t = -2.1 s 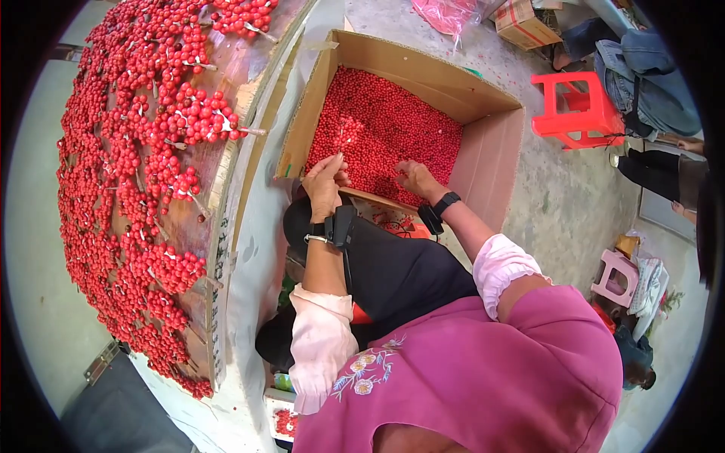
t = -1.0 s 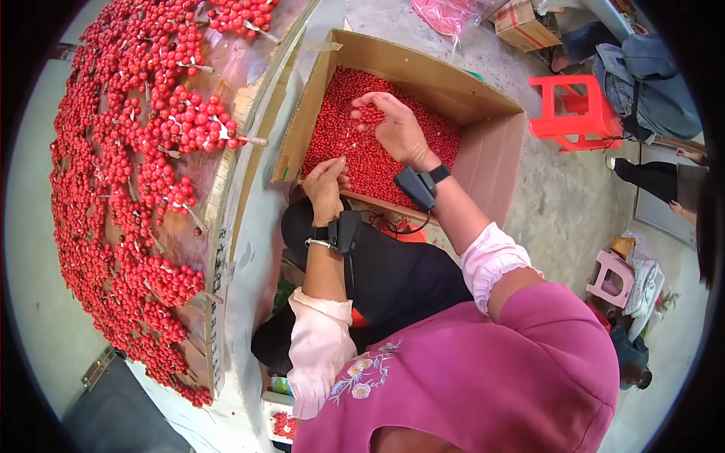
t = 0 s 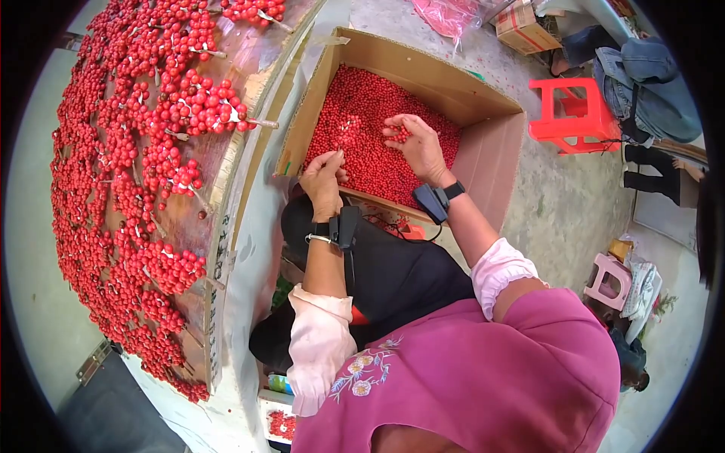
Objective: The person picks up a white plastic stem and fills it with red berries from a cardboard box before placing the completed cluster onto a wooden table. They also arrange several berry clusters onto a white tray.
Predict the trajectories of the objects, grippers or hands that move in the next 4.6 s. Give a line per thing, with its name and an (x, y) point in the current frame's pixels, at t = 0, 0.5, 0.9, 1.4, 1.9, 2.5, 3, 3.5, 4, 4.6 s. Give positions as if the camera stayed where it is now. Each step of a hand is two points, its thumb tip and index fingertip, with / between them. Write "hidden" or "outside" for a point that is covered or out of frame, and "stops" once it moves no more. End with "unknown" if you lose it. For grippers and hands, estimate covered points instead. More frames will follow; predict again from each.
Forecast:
red berry cluster on a stem: (350, 129) (350, 150) (368, 159) (384, 165) (363, 203) outside (383, 446) (385, 441) (385, 441) (374, 439)
left hand: (339, 152)/(337, 153) (340, 170)/(340, 170) (349, 175)/(350, 176) (359, 178)/(360, 180) (351, 206)/(357, 200) (339, 452)/(339, 448) (374, 429)/(374, 428) (373, 423)/(372, 421) (375, 423)/(375, 420) (379, 420)/(379, 417)
right hand: (408, 119)/(398, 118) (416, 123)/(405, 122) (413, 121)/(405, 121) (424, 128)/(418, 127) (409, 148)/(410, 131) (356, 164)/(354, 162) (380, 149)/(379, 149) (382, 137)/(374, 137) (405, 125)/(394, 124) (400, 136)/(390, 133)

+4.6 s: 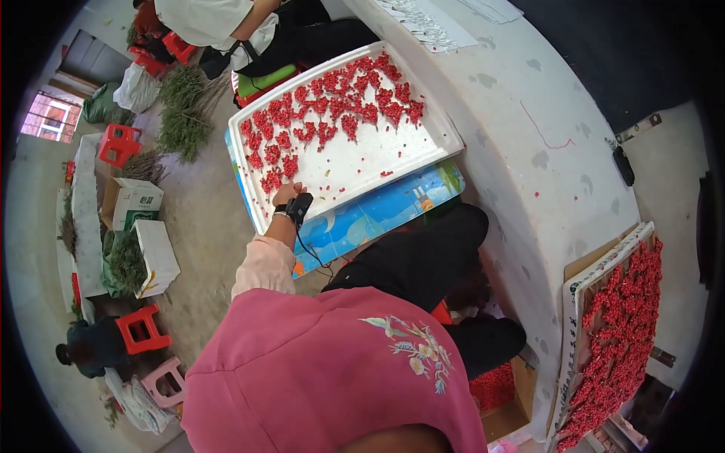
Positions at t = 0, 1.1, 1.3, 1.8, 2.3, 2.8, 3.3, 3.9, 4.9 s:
white branched plastic stem: hidden hidden hidden hidden (395, 9) (401, 6) (516, 7) (518, 436) (500, 397)
left hand: (289, 181)/(291, 182) (356, 21)/(358, 24) (367, 9)/(368, 9) (383, 0)/outside (381, 4)/(383, 3) outside outside (519, 427)/(523, 428) (500, 390)/(502, 389)
right hand: (470, 403)/(472, 397) (479, 408)/(477, 405) (471, 413)/(469, 412) (475, 416)/(476, 415) (471, 420)/(470, 420) (469, 416)/(467, 416) (455, 417)/(454, 421) (459, 402)/(461, 397) (431, 373)/(433, 367)

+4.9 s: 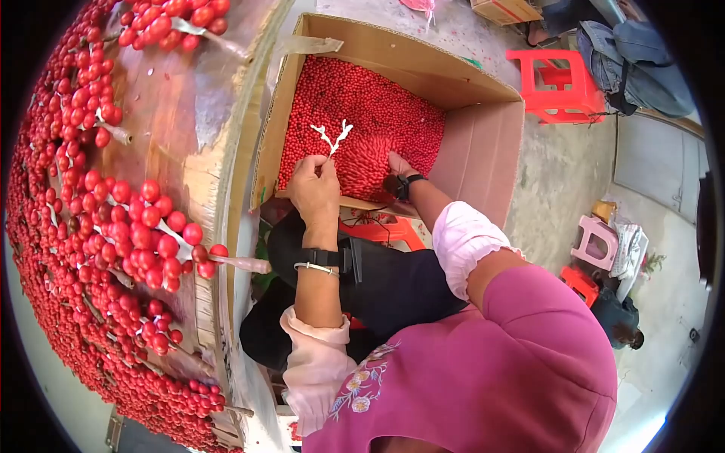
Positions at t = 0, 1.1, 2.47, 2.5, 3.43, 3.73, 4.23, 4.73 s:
white branched plastic stem: (333, 138) (341, 132) (341, 141) (341, 141) (342, 143) (344, 131) (322, 138) (315, 138)
left hand: (328, 160)/(322, 159) (334, 158)/(332, 158) (326, 159)/(323, 161) (326, 159)/(322, 161) (324, 155)/(320, 153) (326, 153)/(319, 153) (307, 155)/(303, 152) (302, 154)/(290, 146)
right hand: (391, 163)/(384, 166) (366, 100)/(346, 99) (354, 115)/(341, 104) (352, 117)/(340, 106) (354, 122)/(346, 110) (387, 112)/(391, 107) (369, 118)/(356, 120) (332, 138)/(334, 134)

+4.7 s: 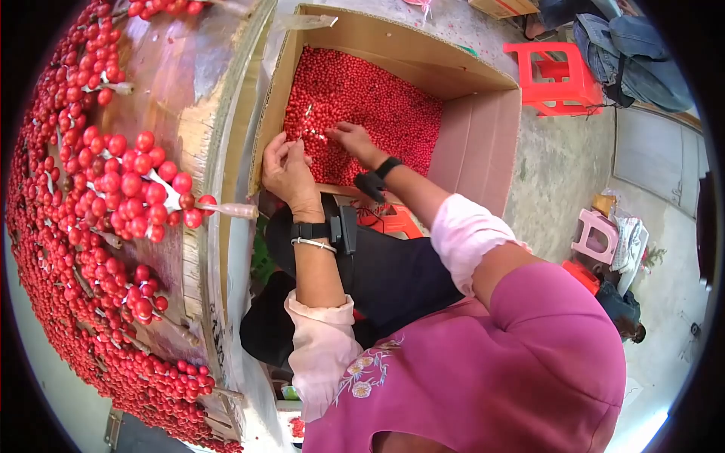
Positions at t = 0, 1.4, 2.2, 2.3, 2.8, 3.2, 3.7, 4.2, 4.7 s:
white branched plastic stem: (312, 125) (332, 130) (333, 130) (334, 130) (335, 130) (348, 130) (351, 133) (349, 130) (330, 127)
left hand: (300, 141)/(287, 133) (315, 141)/(306, 131) (319, 142)/(310, 132) (319, 142)/(310, 132) (320, 141)/(311, 131) (332, 142)/(323, 130) (334, 142)/(328, 130) (333, 141)/(326, 129) (314, 141)/(305, 132)
right hand: (329, 127)/(331, 124) (368, 116)/(358, 124) (378, 158)/(380, 153) (375, 161)/(377, 153) (379, 147)/(377, 145) (396, 93)/(373, 92) (376, 95)/(354, 92) (381, 98)/(365, 87) (362, 144)/(360, 134)

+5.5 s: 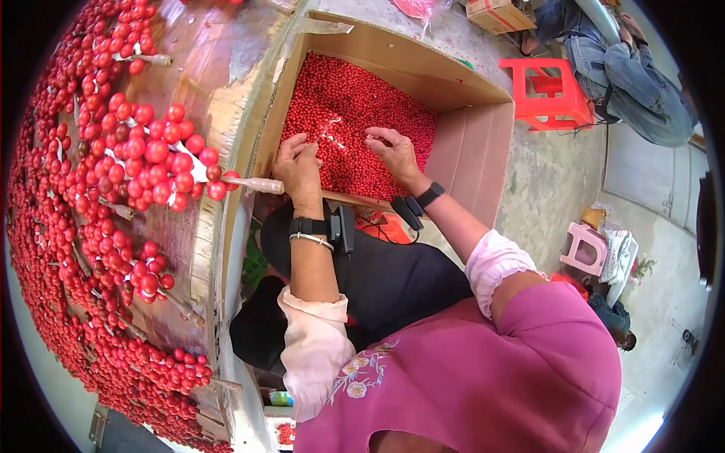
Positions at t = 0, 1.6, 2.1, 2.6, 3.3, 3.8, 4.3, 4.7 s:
right hand: (369, 141)/(369, 131) (351, 144)/(350, 135) (354, 143)/(354, 136) (358, 139)/(358, 134) (363, 138)/(363, 133) (356, 143)/(356, 138) (355, 144)/(355, 138) (358, 138)/(357, 130)

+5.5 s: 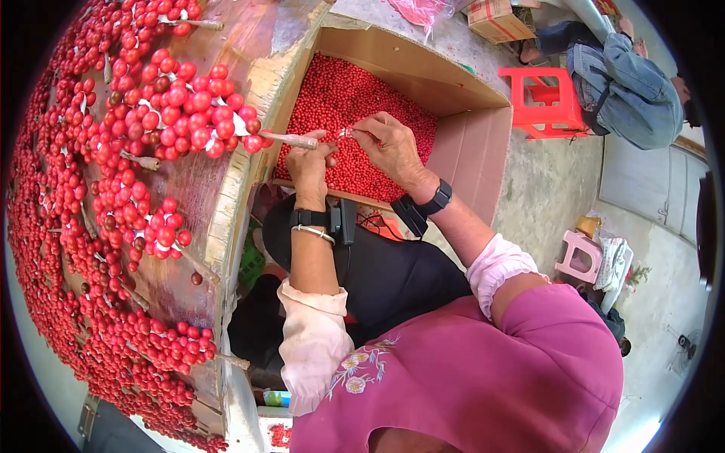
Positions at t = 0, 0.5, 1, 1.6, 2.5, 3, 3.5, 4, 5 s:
white branched plastic stem: (346, 131) (347, 130) (354, 124) (352, 126) (352, 128) (338, 119) (333, 118) (344, 123) (343, 116)
left hand: (328, 145)/(325, 132) (332, 143)/(326, 132) (330, 143)/(325, 133) (329, 143)/(325, 133) (331, 144)/(325, 133) (322, 139)/(312, 131) (318, 135)/(306, 126) (323, 139)/(313, 128) (319, 136)/(308, 124)
right hand: (361, 133)/(360, 127) (362, 131)/(359, 122) (373, 130)/(367, 115) (363, 132)/(361, 117) (363, 134)/(362, 119) (393, 151)/(401, 153) (385, 87)/(368, 89) (369, 83)/(353, 82) (370, 118)/(360, 115)

